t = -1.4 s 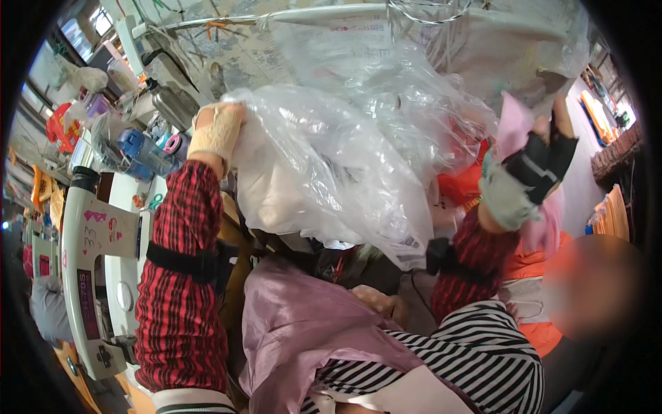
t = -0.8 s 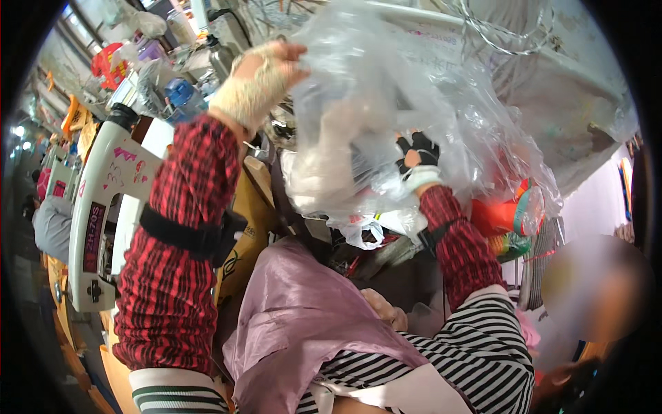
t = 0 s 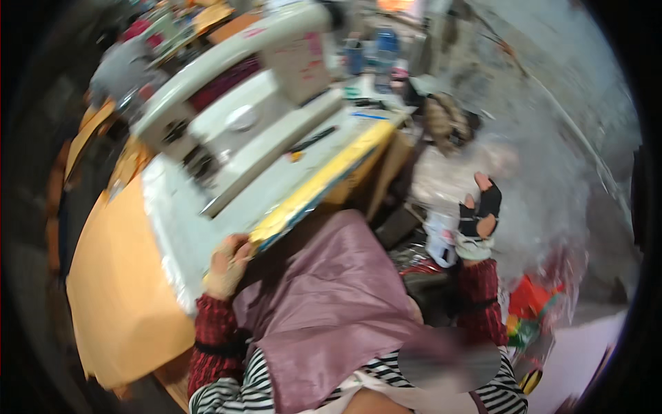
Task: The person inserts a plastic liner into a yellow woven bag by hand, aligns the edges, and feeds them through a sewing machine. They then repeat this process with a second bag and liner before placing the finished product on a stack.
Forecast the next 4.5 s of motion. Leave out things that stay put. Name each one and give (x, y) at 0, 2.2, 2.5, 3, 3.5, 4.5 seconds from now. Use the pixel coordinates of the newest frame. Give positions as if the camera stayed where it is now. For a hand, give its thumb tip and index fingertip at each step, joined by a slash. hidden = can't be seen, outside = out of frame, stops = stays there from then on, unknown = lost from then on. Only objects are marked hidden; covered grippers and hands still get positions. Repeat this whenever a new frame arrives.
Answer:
yellow woven bag: (119, 285) (100, 285) (102, 295) (111, 303) (113, 300) (121, 335)
clear plastic liner: (168, 233) (159, 249) (149, 295) (142, 312) (148, 334) (180, 369)
left hand: (246, 247)/(245, 241) (125, 267)/(127, 267) (143, 320)/(139, 319) (115, 359)/(119, 363) (111, 371)/(112, 371) (179, 363)/(177, 362)
right hand: (470, 196)/(476, 178) (202, 263)/(207, 262) (185, 298)/(185, 291) (167, 233)/(169, 224) (177, 259)/(173, 259) (175, 295)/(171, 293)

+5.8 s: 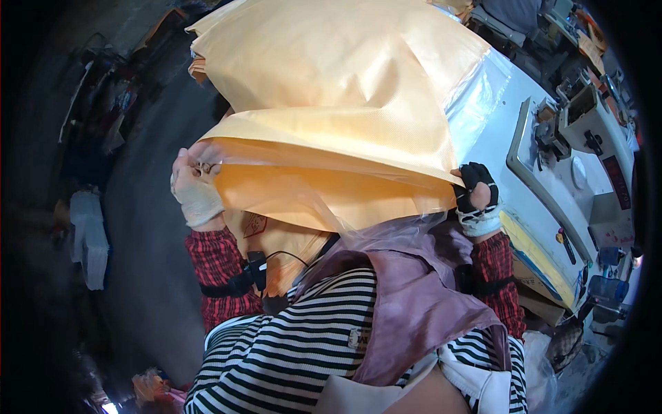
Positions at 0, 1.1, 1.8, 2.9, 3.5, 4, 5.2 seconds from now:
yellow woven bag: (331, 93) (443, 90) (447, 78) (440, 94) (470, 91) (486, 77) (470, 75)
clear plastic liner: (331, 191) (472, 185) (463, 158) (477, 168) (495, 174) (511, 133) (517, 149)
left hand: (188, 148)/(202, 144) (531, 67)/(527, 64) (507, 104)/(504, 102) (423, 196)/(427, 188) (446, 222)/(445, 208) (480, 128)/(482, 114) (476, 238)/(482, 222)
right hand: (460, 183)/(459, 173) (485, 220)/(482, 212) (474, 217)/(474, 217) (492, 190)/(491, 187) (513, 163)/(509, 170) (497, 182)/(503, 175) (493, 183)/(501, 180)

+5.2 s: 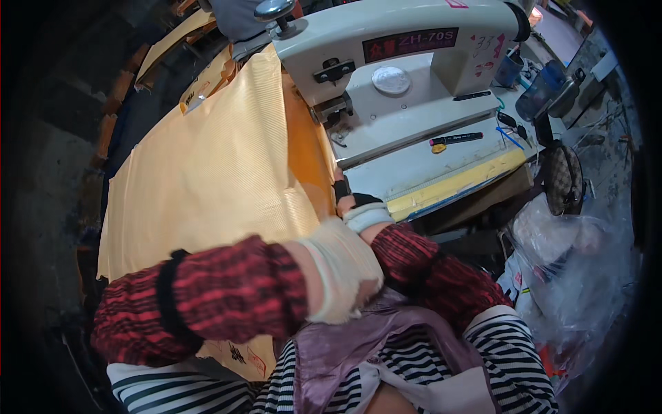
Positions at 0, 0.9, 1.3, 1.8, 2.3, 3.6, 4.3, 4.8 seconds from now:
yellow woven bag: (212, 181) (215, 169) (235, 202) (234, 209) (240, 213) (207, 139) (236, 203) (199, 264)
clear plastic liner: (313, 166) (306, 177) (333, 227) (331, 238) (333, 220) (306, 139) hidden hidden
left hand: (343, 298)/(340, 274) (320, 292)/(305, 285) (341, 274)/(347, 275) (321, 278)/(310, 273) (342, 246)/(336, 242) (317, 195)/(308, 188) (231, 335)/(227, 345) outside
right hand: (337, 203)/(345, 185) (350, 223)/(348, 196) (361, 216)/(361, 204) (359, 278)/(348, 273) (356, 291)/(347, 265) (326, 184)/(330, 192) (290, 153)/(283, 146) (305, 247)/(314, 248)

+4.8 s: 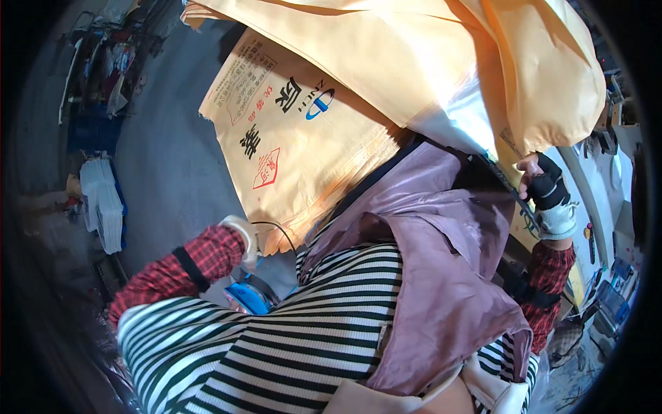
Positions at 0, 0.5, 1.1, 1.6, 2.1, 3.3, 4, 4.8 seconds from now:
yellow woven bag: (533, 67) (533, 67) (533, 67) (533, 67) (533, 67) (533, 67) (533, 67) (540, 49)
left hand: (254, 267)/(244, 248) (231, 264)/(218, 247) (203, 247)/(194, 232) (327, 186)/(329, 176) (338, 228)/(332, 247) (407, 69)/(410, 52) unknown
right hand: (530, 165)/(520, 169) (489, 173)/(483, 168) (488, 178)/(483, 171) (410, 214)/(397, 195) (396, 213)/(384, 209) (418, 225)/(413, 212) (534, 167)/(529, 158) (540, 218)/(549, 185)

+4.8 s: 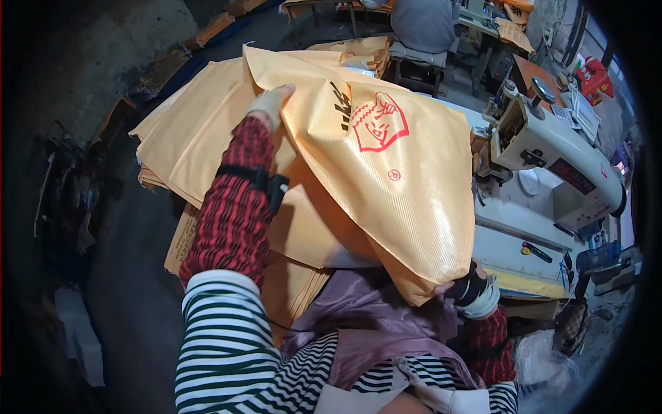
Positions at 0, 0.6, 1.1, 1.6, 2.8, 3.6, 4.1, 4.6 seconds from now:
yellow woven bag: (383, 166) (318, 152) (272, 180) (261, 187) (215, 275) (227, 280) (226, 282) (232, 280)
left hand: (284, 84)/(285, 86) (169, 155)/(169, 149) (172, 239)/(178, 235) (247, 312)/(250, 312) (228, 379)/(233, 379) (245, 379)/(249, 380) (259, 385)/(250, 375) (275, 363)/(274, 360)
right hand: (432, 288)/(433, 260) (399, 256)/(394, 244) (433, 213)/(443, 196) (434, 181)/(424, 179) (302, 258)/(303, 254) (347, 268)/(352, 266) (350, 275)/(355, 275) (347, 275)/(352, 275)

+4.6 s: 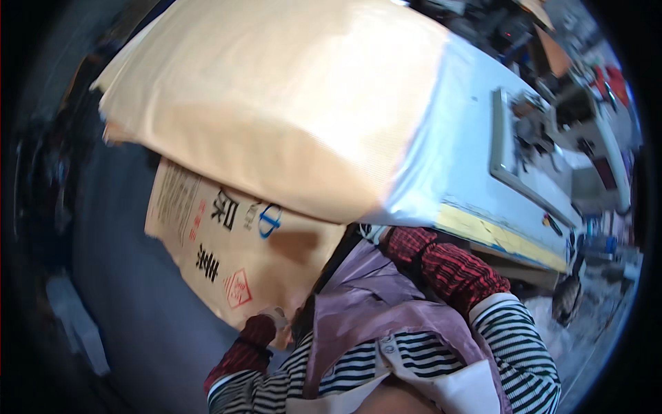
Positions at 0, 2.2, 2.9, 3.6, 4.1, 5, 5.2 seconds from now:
yellow woven bag: (243, 238) (318, 343) stops
yellow woven bag: (284, 93) (287, 64) (294, 96) (274, 97) (284, 91) (266, 133) (275, 138)
clear plastic liner: (429, 140) (438, 150) (453, 197) (412, 198) (364, 206) (323, 299) (346, 312)
left hand: (289, 322)/(286, 318) (388, 90)/(388, 102) (236, 161)/(235, 182) (210, 279)/(209, 268) (366, 239)/(363, 220) (159, 339)/(165, 292) (165, 321)/(163, 295)
right hand: (375, 226)/(378, 224) (442, 205)/(439, 196) (520, 130)/(534, 123) (495, 63)/(499, 53) (449, 120)/(448, 105) (465, 211)/(464, 205) (466, 221)/(464, 214)

